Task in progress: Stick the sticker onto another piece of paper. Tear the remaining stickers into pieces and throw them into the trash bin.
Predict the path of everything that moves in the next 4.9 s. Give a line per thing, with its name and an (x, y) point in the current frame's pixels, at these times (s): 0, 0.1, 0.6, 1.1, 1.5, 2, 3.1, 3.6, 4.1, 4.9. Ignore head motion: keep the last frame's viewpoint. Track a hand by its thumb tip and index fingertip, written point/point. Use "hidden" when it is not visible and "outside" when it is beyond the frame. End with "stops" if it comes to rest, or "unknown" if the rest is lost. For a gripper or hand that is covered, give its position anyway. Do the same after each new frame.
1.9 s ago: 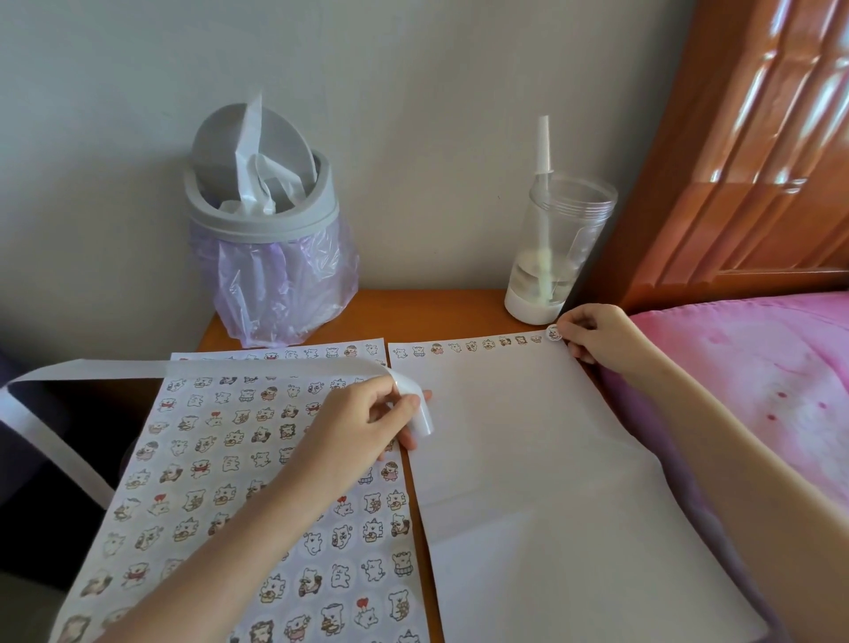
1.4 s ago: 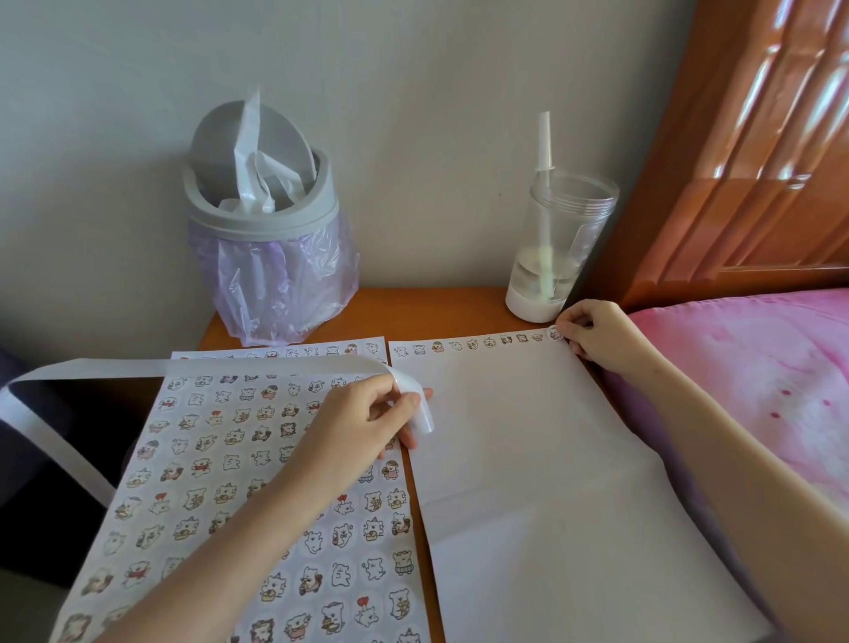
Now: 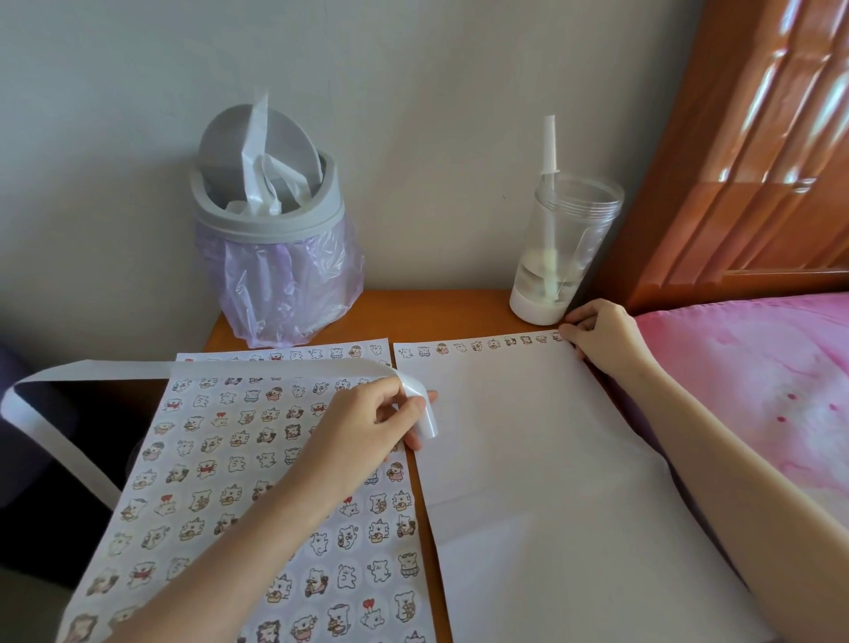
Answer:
long white backing paper strip: (203, 369) (204, 368) (205, 369) (204, 369) (203, 369) (192, 364) (357, 341) (402, 263) (393, 344) (409, 321)
left hand: (421, 397)/(435, 402) (421, 397)/(435, 402) (422, 398)/(431, 406) (422, 399)/(430, 412) (420, 392)/(441, 397) (425, 375)/(438, 375) (267, 357)/(280, 343) (366, 296)/(365, 284) (390, 324)/(369, 273) (394, 291)/(371, 286)
right hand: (560, 327)/(566, 321) (548, 332)/(566, 322) (563, 331)/(565, 325) (558, 339)/(563, 330) (559, 312)/(560, 311) (407, 352)/(393, 341) (573, 279)/(559, 264) (455, 279)/(447, 272) (429, 288)/(438, 260) (357, 316)/(356, 285)

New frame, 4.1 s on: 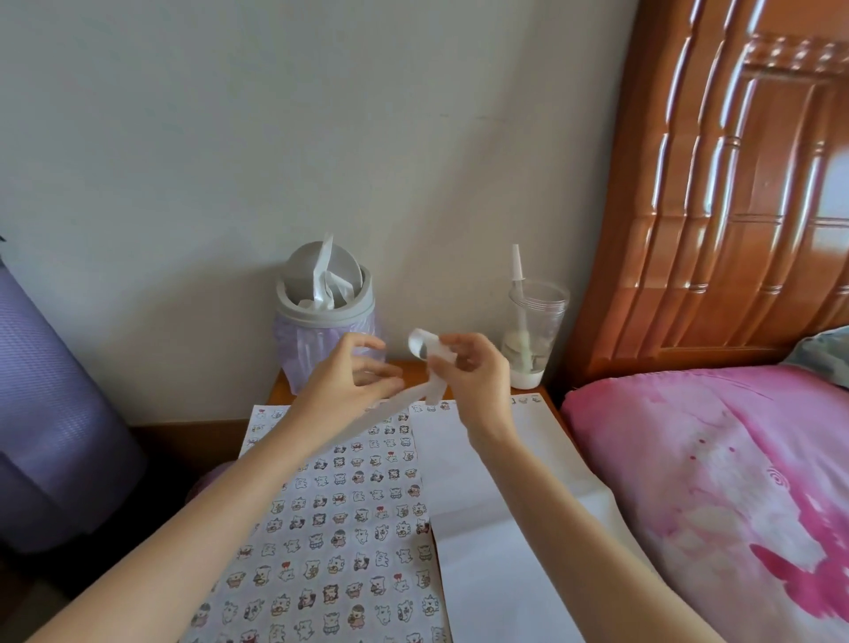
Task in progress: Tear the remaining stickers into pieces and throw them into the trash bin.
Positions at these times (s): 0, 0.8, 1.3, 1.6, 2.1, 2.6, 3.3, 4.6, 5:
long white backing paper strip: (409, 395) (419, 379) (415, 380) (417, 381) (434, 366) (423, 392) (439, 382) (399, 396) (384, 415)
left hand: (408, 381)/(395, 349) (410, 360)/(396, 356) (372, 395)/(375, 381) (403, 380)/(404, 371) (396, 375)/(389, 350) (417, 369)/(409, 362) (378, 383)/(384, 379) (389, 340)/(432, 351) (376, 335)/(416, 375)
right hand: (433, 358)/(439, 341) (387, 375)/(387, 356) (485, 362)/(475, 362) (440, 386)/(407, 359) (455, 355)/(461, 372) (386, 409)/(396, 367) (454, 358)/(458, 379) (402, 367)/(385, 345) (359, 399)/(363, 397)

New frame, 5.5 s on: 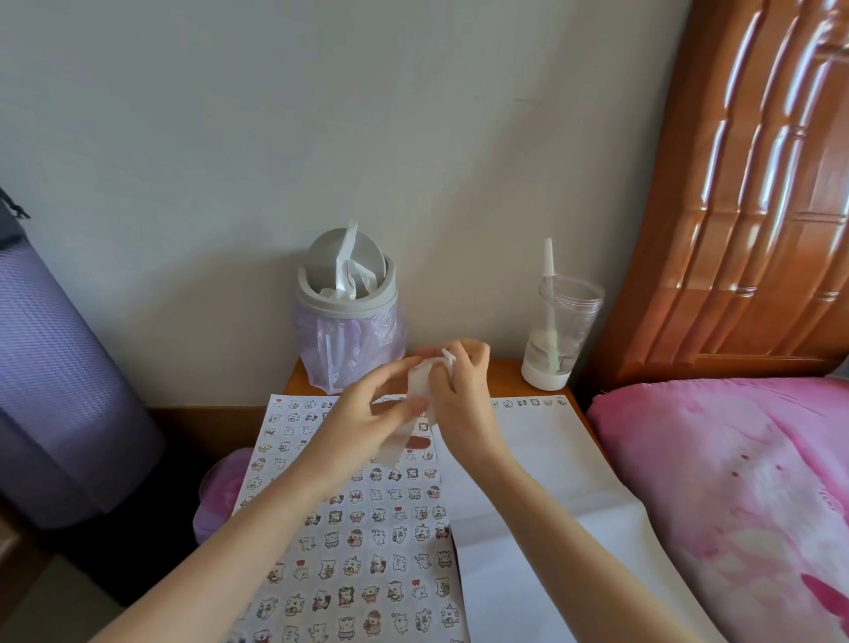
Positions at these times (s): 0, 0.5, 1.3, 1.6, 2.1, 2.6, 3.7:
long white backing paper strip: (419, 388) (408, 379) (337, 254) (336, 283) (345, 292) hidden hidden
left hand: (428, 390)/(432, 350) (417, 395)/(409, 363) (325, 247)/(316, 235) (327, 278)/(333, 273) (330, 279)/(335, 269) (337, 282)/(335, 303) (332, 290)/(331, 315)
right hand: (442, 358)/(422, 355) (427, 358)/(411, 363) (360, 254)/(347, 240) (362, 284)/(353, 291) (361, 286)/(355, 291) (353, 294)/(367, 313) (349, 293)/(351, 309)

